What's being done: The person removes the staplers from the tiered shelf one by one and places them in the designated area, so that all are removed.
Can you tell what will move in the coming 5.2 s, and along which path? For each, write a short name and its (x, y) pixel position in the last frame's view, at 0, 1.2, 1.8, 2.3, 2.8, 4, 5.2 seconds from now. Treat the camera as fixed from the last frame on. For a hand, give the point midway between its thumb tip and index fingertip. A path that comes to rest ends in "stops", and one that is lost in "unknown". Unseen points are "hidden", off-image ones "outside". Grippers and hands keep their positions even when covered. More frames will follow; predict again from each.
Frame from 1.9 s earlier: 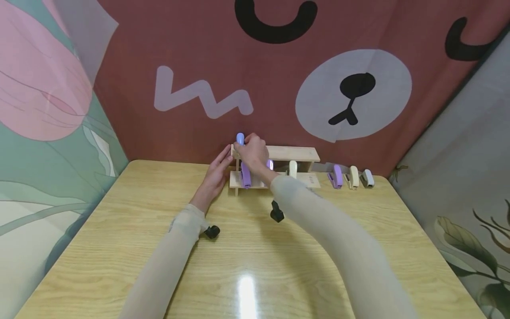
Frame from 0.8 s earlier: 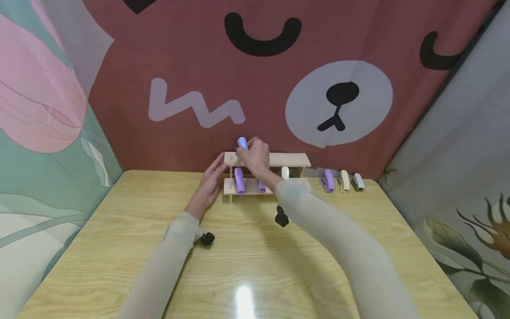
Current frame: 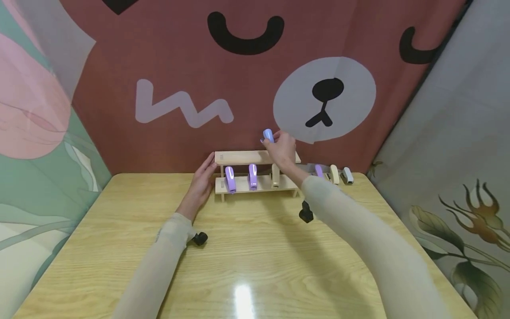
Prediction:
blue stapler: (269, 136) (313, 147) (308, 167) (305, 172) stops
right hand: (271, 140) (318, 150) (312, 170) (309, 175) (309, 178) (307, 172) (277, 177)

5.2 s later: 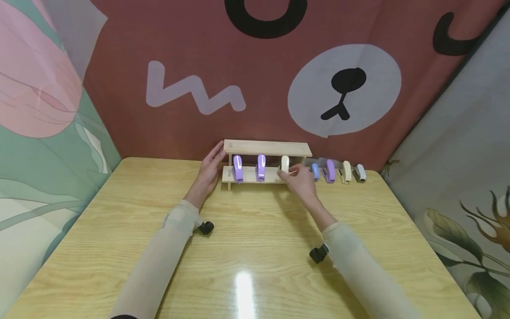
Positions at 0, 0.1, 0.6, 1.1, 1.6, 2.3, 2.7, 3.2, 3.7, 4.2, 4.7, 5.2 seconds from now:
cream stapler: (284, 165) (284, 165) (284, 165) (284, 166) (287, 166) (302, 167) (321, 168) (347, 172) (364, 183) stops
right hand: (286, 171) (285, 172) (285, 174) (287, 174) (289, 175) (304, 177) (325, 178) (350, 182) (367, 192) stops

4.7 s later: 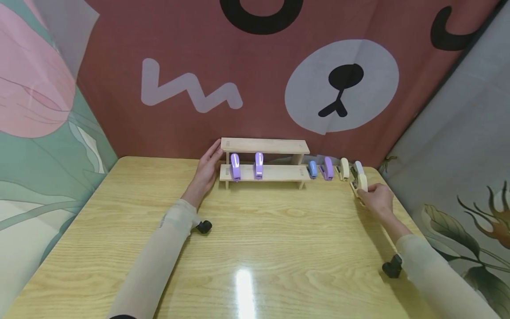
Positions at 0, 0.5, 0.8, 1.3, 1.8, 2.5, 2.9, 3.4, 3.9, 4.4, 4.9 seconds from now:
right hand: (365, 192) (365, 193) (365, 194) (365, 192) (368, 185) (352, 182) (341, 179) (327, 177) (314, 174) (304, 173) (287, 171)

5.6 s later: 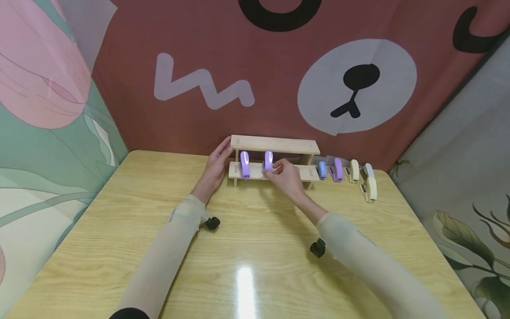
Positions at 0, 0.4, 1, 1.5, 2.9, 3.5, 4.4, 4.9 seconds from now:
purple stapler: (269, 161) (268, 162) (268, 162) (273, 161) (342, 173) (354, 181) (352, 184) (352, 185)
right hand: (270, 170) (269, 171) (271, 170) (276, 169) (346, 179) (359, 189) (356, 192) (355, 191)

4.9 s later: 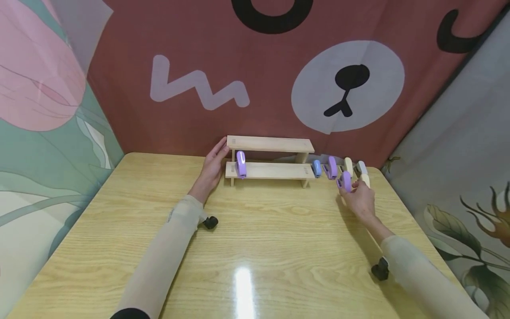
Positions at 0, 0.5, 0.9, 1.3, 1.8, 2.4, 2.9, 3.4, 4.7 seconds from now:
purple stapler: (241, 163) (241, 163) (241, 163) (241, 163) (241, 163) (241, 163) (241, 163) (241, 162) (267, 164)
right hand: (349, 188) (348, 182) (339, 179) (324, 175) (300, 171) (274, 168) (251, 167) (241, 169) (271, 171)

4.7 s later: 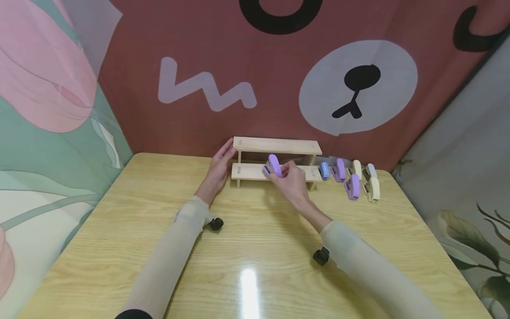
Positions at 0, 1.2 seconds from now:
purple stapler: (273, 166) (342, 175)
right hand: (277, 173) (345, 184)

